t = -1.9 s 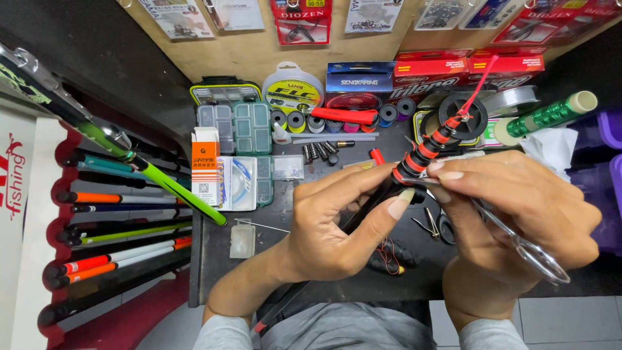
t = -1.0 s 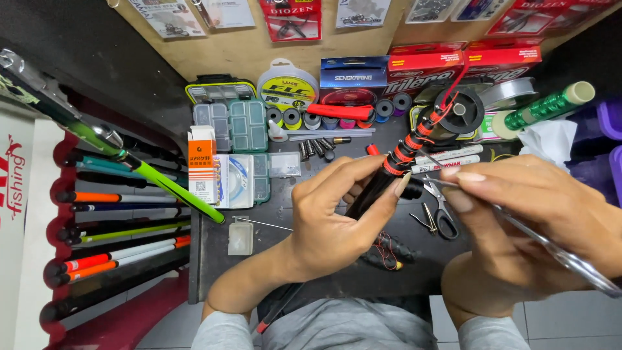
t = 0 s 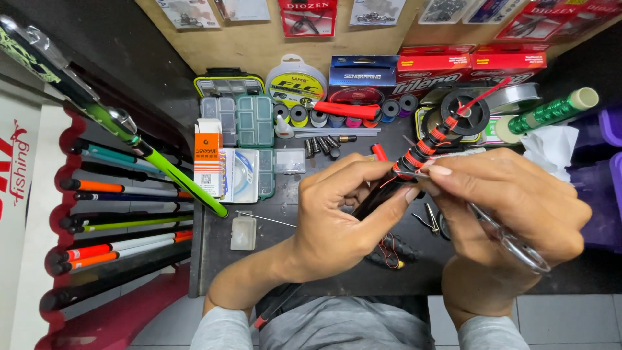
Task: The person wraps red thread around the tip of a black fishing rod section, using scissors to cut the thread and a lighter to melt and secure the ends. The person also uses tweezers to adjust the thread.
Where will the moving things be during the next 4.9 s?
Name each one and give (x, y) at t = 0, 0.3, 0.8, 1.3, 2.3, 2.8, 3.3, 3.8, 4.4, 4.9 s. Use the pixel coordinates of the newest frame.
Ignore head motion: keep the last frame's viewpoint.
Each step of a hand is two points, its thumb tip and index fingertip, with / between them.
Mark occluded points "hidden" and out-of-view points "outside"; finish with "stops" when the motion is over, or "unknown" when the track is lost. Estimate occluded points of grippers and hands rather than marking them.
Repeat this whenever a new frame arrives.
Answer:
black telescopic fishing rod with red wraps: (381, 193) (384, 190) (381, 194) (360, 201) (359, 209) (354, 211) (344, 206) (342, 204) (348, 200) (356, 205)
small silver scissors: hidden hidden (577, 230) (415, 214) (410, 256) stops
pliers with black wrapped handles: (391, 251) (391, 251) (391, 251) (391, 251) (381, 253) (359, 249) (370, 239) (392, 216) (384, 231) (396, 233)
left hand: (410, 189)/(404, 172) (403, 188)/(400, 168) (403, 194)/(396, 174) (391, 207)/(385, 186) (405, 212)/(377, 221) (401, 215)/(386, 215) (388, 207)/(374, 208) (384, 204)/(365, 210) (389, 200)/(376, 203) (408, 215)/(380, 216)
right hand: (426, 169)/(435, 175) (426, 163)/(430, 174) (512, 188)/(528, 183) (415, 213)/(423, 210) (392, 260)/(400, 243) (348, 240)/(352, 231) (354, 236)/(353, 223) (403, 210)/(413, 190) (412, 182)/(381, 172) (385, 224)/(393, 178)

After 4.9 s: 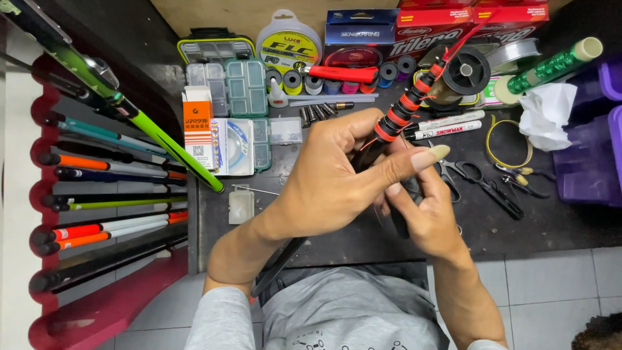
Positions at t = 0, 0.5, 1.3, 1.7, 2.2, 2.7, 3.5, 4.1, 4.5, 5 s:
black telescopic fishing rod with red wraps: (369, 154) (398, 133) (401, 133) (403, 132) (393, 152) (387, 149) (382, 141) (387, 148) (399, 152) (394, 156)
small silver scissors: (429, 207) (429, 207) (429, 207) (429, 207) (429, 207) (429, 207) (429, 207) (429, 207) (425, 198) (440, 191)
pliers with black wrapped handles: (406, 189) (474, 174) (428, 172) (427, 173) (432, 179) (428, 186) (372, 213) (362, 221) (384, 222) (384, 222)
left hand: (428, 158)/(395, 164) (395, 116)/(405, 118) (401, 115)/(410, 113) (401, 117)/(407, 114) (399, 115)/(421, 133) (396, 111)/(419, 136) (389, 103)/(407, 91) (410, 155)/(430, 131) (428, 159)/(426, 140) (430, 160)/(419, 129)
right hand: (391, 184)/(398, 138) (428, 184)/(443, 182) (396, 189)/(392, 179) (397, 185)/(396, 182) (398, 194)/(399, 202) (391, 196)/(392, 213) (357, 220)/(371, 216) (353, 233)/(358, 219) (416, 207)/(423, 198) (434, 194)/(442, 197)

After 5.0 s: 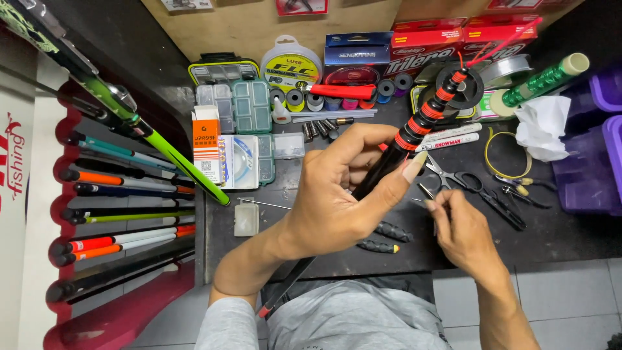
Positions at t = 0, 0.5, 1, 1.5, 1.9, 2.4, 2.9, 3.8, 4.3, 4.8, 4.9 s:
black telescopic fishing rod with red wraps: (383, 169) (390, 169) (379, 158) (380, 153) (389, 149) (378, 154) (381, 150) (387, 145) (391, 147) (385, 154) (385, 154)
small silver scissors: (433, 202) (529, 183) (483, 130) (476, 95) (502, 68) (503, 70) (512, 64) (525, 56) (528, 54) (526, 66) (524, 69)
left hand: (415, 173)/(405, 145) (419, 174)/(416, 169) (410, 161)/(411, 151) (394, 152)/(393, 124) (405, 143)/(397, 123) (400, 150)/(404, 128) (405, 148)/(405, 125) (396, 145)/(391, 114) (405, 136)/(396, 121) (409, 149)/(404, 133) (407, 152)/(405, 133)
right hand: (433, 205)/(441, 208) (468, 167)/(486, 156) (422, 133)/(451, 132) (415, 136)/(425, 134) (433, 118)/(421, 126) (433, 119)/(442, 122) (429, 119)/(440, 127) (437, 119)/(431, 133) (438, 117)/(431, 122) (434, 126)/(444, 128) (440, 125)/(444, 131)

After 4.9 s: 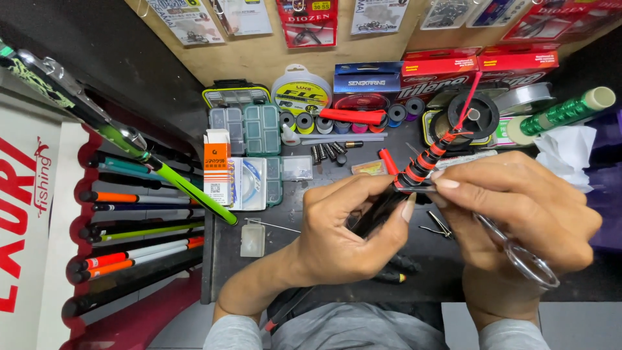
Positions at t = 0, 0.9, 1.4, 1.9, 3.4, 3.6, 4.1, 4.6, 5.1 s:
black telescopic fishing rod with red wraps: (383, 204) (382, 204) (383, 201) (391, 198) (397, 198) (396, 198) (397, 199) (390, 209) (373, 213)
small silver scissors: (486, 222) (541, 228) (528, 224) (539, 220) (549, 220) (548, 220) (549, 220) (553, 221) (528, 196)
left hand: (406, 204)/(404, 184) (404, 206)/(404, 190) (414, 206)/(407, 172) (406, 202)/(415, 165) (408, 207)/(415, 167) (407, 206)/(417, 167) (409, 212)/(418, 168) (419, 219)/(399, 192) (395, 217)/(400, 191)
right hand: (438, 184)/(443, 189) (445, 179)/(447, 168) (437, 174)/(439, 157) (446, 165)/(450, 157) (453, 162)/(458, 158) (454, 163)/(459, 159) (452, 163)/(459, 159) (480, 156)/(483, 143) (468, 180)/(481, 177)

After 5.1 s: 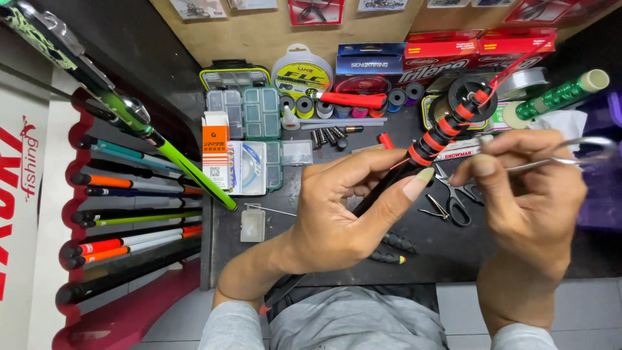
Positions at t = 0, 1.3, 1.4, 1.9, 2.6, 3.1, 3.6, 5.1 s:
black telescopic fishing rod with red wraps: (391, 182) (388, 208) (390, 208) (401, 198) (392, 167) (397, 165) (399, 167) (394, 174)
small silver scissors: (544, 160) (425, 235) stops
metal nail clipper: (434, 208) (441, 212) (439, 209) (443, 192) (486, 187) (468, 196) (469, 195) (507, 207)
left hand: (413, 185)/(417, 160) (414, 210)/(390, 162) (418, 216)/(391, 183) (390, 191)/(399, 194) (402, 181)/(411, 173) (405, 182)/(418, 176) (406, 181)/(422, 178) (422, 190)/(378, 222)
right hand: (477, 153)/(489, 151) (433, 214)/(440, 207) (433, 212)/(442, 206) (452, 194)/(441, 193) (475, 200)/(549, 187) (448, 226)/(528, 207) (447, 220)/(533, 211) (482, 235)/(553, 196)

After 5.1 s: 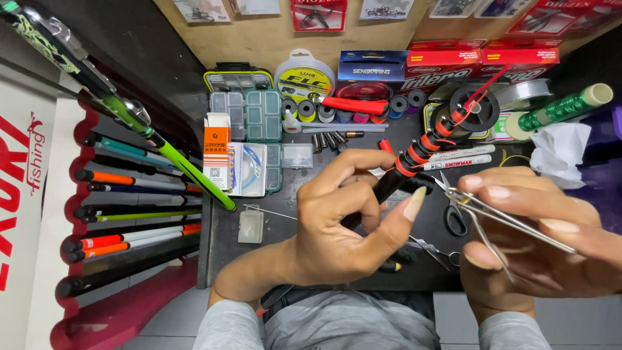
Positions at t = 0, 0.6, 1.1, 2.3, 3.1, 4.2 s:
metal nail clipper: (498, 222) (468, 222) (455, 216) (453, 213) (446, 213) (474, 204)
left hand: (413, 202)/(369, 231) (418, 199)/(378, 187) (410, 195)/(386, 168) (411, 193)/(386, 164) (408, 192)/(385, 165) (407, 191)/(382, 155)
right hand: (472, 248)/(543, 213) (441, 243)/(506, 226) (430, 240)/(508, 233) (439, 230)/(498, 222) (430, 230)/(491, 225) (451, 224)/(512, 191)

